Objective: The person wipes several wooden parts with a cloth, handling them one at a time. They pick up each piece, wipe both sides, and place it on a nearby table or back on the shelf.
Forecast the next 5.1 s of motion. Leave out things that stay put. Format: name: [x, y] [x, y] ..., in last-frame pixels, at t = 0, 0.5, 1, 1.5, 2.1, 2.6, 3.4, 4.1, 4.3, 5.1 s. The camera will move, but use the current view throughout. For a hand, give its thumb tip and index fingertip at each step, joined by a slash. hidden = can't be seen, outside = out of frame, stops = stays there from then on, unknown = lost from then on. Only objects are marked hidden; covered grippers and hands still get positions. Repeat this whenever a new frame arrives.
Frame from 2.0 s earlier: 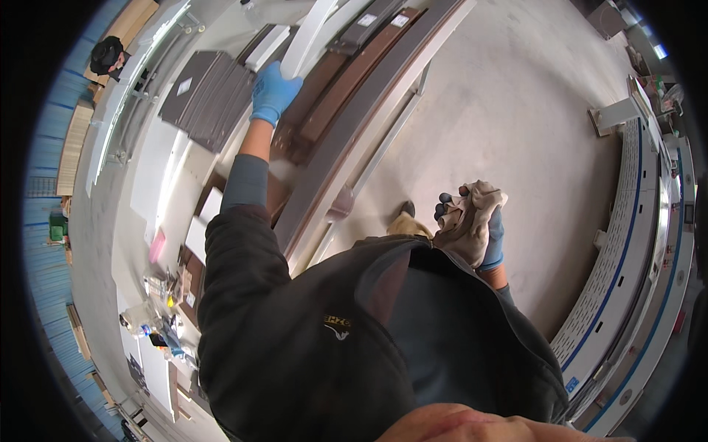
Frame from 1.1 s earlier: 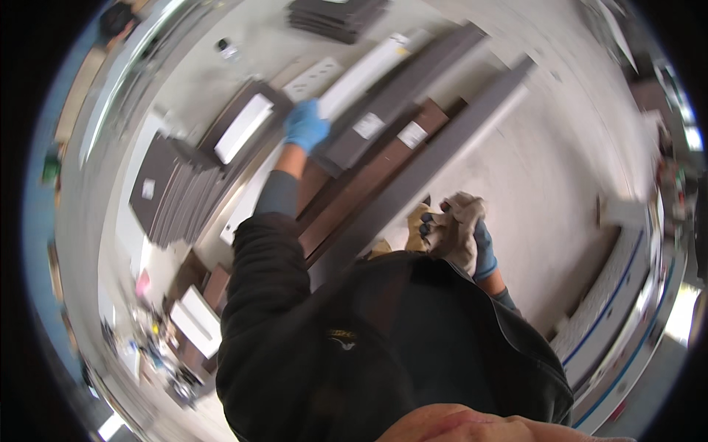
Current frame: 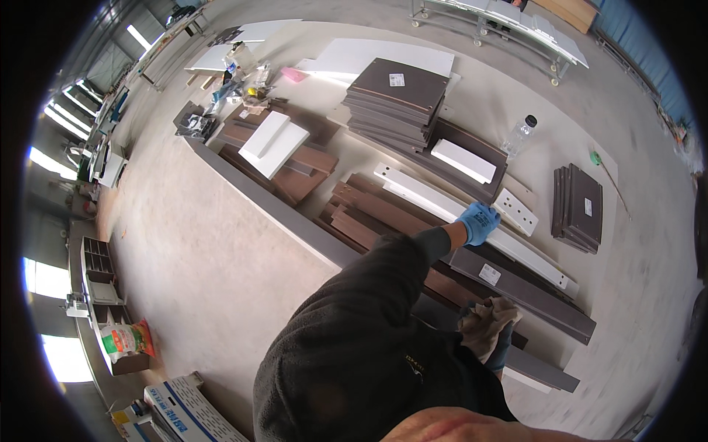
beige cloth: [486, 325] [428, 301] [421, 291] [444, 302] [498, 331] [500, 338] [507, 358] [502, 345] [501, 345] [507, 359]
left hand: [486, 234]/[494, 218] [438, 285]/[444, 270] [424, 274]/[413, 262] [424, 289]/[430, 275] [393, 264]/[407, 239] [399, 257]/[414, 232] [422, 267]/[441, 245] [390, 259]/[415, 239] stops
right hand: [514, 314]/[489, 303] [445, 270]/[427, 263] [433, 279]/[425, 263] [453, 298]/[448, 285] [506, 329]/[511, 321] [509, 340]/[515, 330] [515, 362]/[521, 352] [516, 349]/[516, 340] [507, 352]/[515, 341] [525, 365]/[524, 354]

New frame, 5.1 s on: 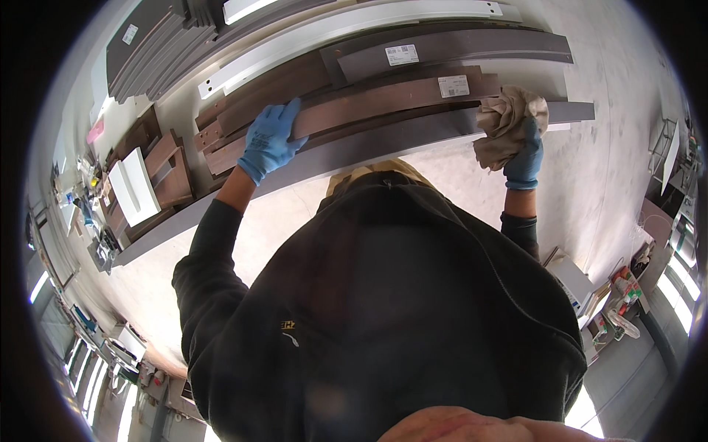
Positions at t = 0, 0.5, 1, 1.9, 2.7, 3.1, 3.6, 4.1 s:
beige cloth: [507, 126] [513, 125] [507, 125] [502, 117] [520, 133] [542, 129] [559, 155] [557, 167]
long brown plank with label: [354, 106] [346, 56] [392, 58] [352, 100] [336, 119] stops
long dark gray plank with label: [459, 45] [459, 45] [459, 45] [459, 45] [459, 45] [493, 62] [593, 153] [606, 172]
left hand: [302, 136]/[297, 99] [285, 114]/[268, 77] [363, 82]/[353, 43] [293, 140]/[287, 106] [402, 69]/[397, 31] [445, 108]/[431, 79] [490, 175]/[496, 146] [467, 202]/[478, 164]
right hand: [531, 122]/[520, 109] [540, 124]/[528, 110] [526, 123]/[519, 111] [535, 117]/[517, 103] [552, 147]/[535, 126] [552, 138]/[543, 123] [563, 172]/[585, 158] [540, 168]/[550, 150]

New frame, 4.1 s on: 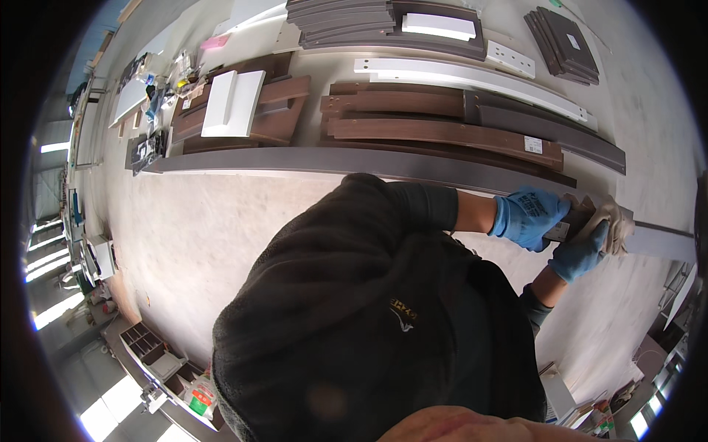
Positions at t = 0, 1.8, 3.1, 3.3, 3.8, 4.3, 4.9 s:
beige cloth: [610, 224] [656, 355] [667, 284] [663, 257] [600, 286] [601, 254] [542, 280]
long dark gray plank with label: [639, 238] [597, 246] [628, 216] [621, 208] [618, 136] [618, 187] [570, 159]
left hand: [542, 239]/[558, 209] [536, 264]/[572, 234] [624, 251]/[626, 241] [672, 221]/[671, 185] unknown
right hand: [599, 221]/[606, 213] [663, 368]/[671, 360] [656, 269]/[669, 258] [645, 241]/[644, 237] [596, 285]/[604, 275] [639, 254]/[640, 219] [517, 301]/[525, 271]

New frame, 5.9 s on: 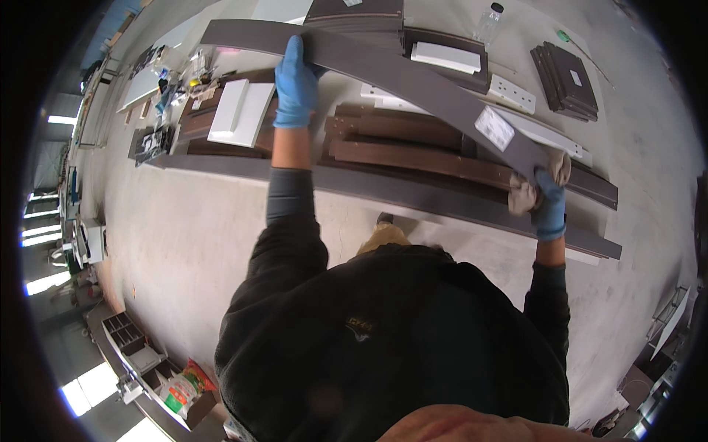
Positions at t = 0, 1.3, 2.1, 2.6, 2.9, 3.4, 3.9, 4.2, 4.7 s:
beige cloth: [535, 185] [520, 106] [526, 173] [566, 283] [550, 306] [546, 262] [521, 185] [587, 102] [580, 221]
long dark gray plank with label: [387, 73] [359, 20] [363, 9] [363, 9] [363, 9] [363, 9] [361, 18] outside [582, 169]
left hand: [299, 43]/[315, 35] [265, 28]/[270, 39] [519, 152]/[541, 110] [587, 265]/[583, 256] [576, 293]/[577, 279] [333, 29]/[336, 34] [261, 15]/[282, 8] outside [619, 113]/[631, 138]
right hand: [533, 177]/[531, 164] [545, 95]/[526, 85] [527, 188]/[538, 165] [544, 305]/[567, 289] [563, 313]/[565, 296] [568, 284]/[566, 265] [556, 201]/[553, 188] [588, 143]/[595, 115] [536, 240]/[577, 220]

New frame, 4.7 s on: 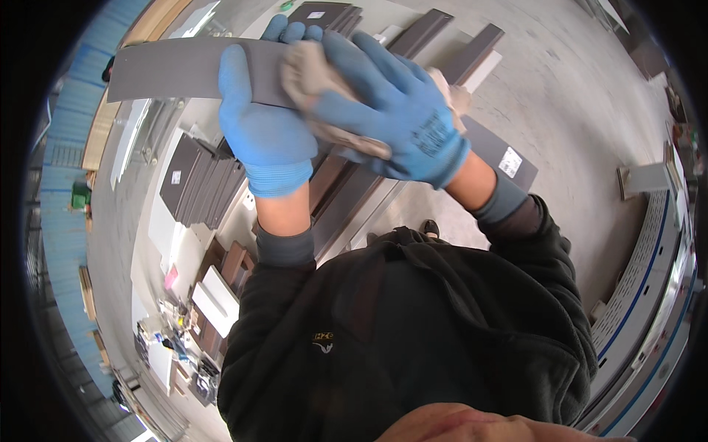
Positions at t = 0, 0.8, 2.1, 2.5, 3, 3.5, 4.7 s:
beige cloth: [326, 97] [467, 88] [409, 61] [438, 179] [436, 176] [517, 238] [502, 159]
long dark gray plank with label: [304, 77] [435, 107] [434, 136] [408, 121] [404, 129] [400, 104] [382, 52]
left hand: [222, 64]/[269, 30] outside [406, 13]/[419, 20] [378, 35]/[387, 38] [368, 36]/[376, 38] [302, 31]/[317, 30] [391, 26]/[376, 4]
right hand: [344, 142]/[311, 107] [502, 91]/[464, 68] [427, 95]/[419, 50] [441, 214]/[433, 186] [438, 208]/[429, 183] [518, 244]/[516, 233] [529, 143]/[525, 136]

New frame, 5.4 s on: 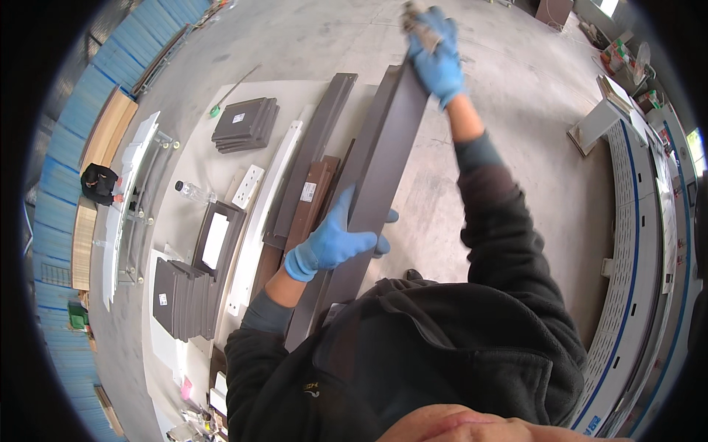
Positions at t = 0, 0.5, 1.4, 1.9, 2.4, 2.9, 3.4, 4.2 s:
beige cloth: [419, 28] [408, 56] [301, 148] [261, 165] [385, 143] [302, 186] [214, 224] [234, 181]
long dark gray plank with label: [382, 171] [393, 153] [333, 142] [225, 179] [225, 207] [186, 256] [170, 295] [167, 294]
left hand: [374, 236]/[378, 188] [367, 237]/[379, 203] [342, 197]/[340, 158] [189, 169]/[193, 140] [121, 253]/[127, 227] [152, 310]/[155, 299] [166, 340]/[168, 339] [181, 337]/[180, 336]
right hand: [410, 37]/[412, 17] [462, 37]/[434, 20] [342, 145]/[333, 125] [289, 188]/[264, 149] [385, 162]/[375, 140] [280, 168]/[274, 164] [188, 218]/[193, 217] [220, 164]/[229, 161]

